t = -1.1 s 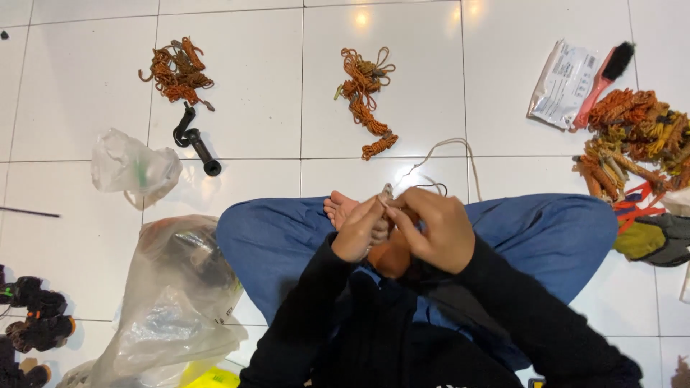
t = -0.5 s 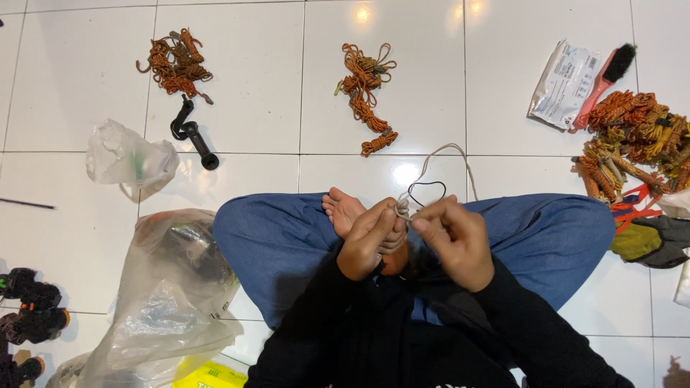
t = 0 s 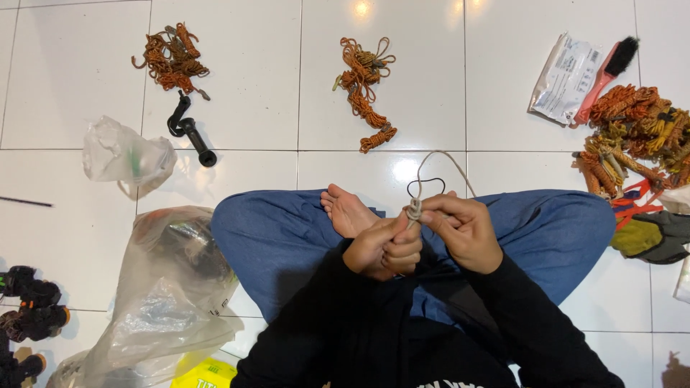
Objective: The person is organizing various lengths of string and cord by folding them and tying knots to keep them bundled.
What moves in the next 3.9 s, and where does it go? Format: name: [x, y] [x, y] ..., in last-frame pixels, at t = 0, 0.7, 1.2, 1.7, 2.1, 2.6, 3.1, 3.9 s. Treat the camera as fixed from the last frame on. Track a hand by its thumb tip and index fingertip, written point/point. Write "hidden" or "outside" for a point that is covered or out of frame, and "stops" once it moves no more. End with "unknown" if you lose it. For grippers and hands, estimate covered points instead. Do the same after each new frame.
left hand: [402, 211]/[398, 242] [394, 221]/[387, 248] [412, 220]/[412, 220] [399, 213]/[402, 245] [402, 213]/[417, 248] [401, 217]/[407, 231] [392, 209]/[399, 237] [406, 207]/[412, 236]
right hand: [417, 213]/[407, 211] [405, 220]/[399, 217] [415, 208]/[410, 209] [417, 213]/[415, 219] [411, 216]/[403, 213] [406, 209]/[407, 211] [406, 204]/[393, 206] [415, 200]/[413, 218]

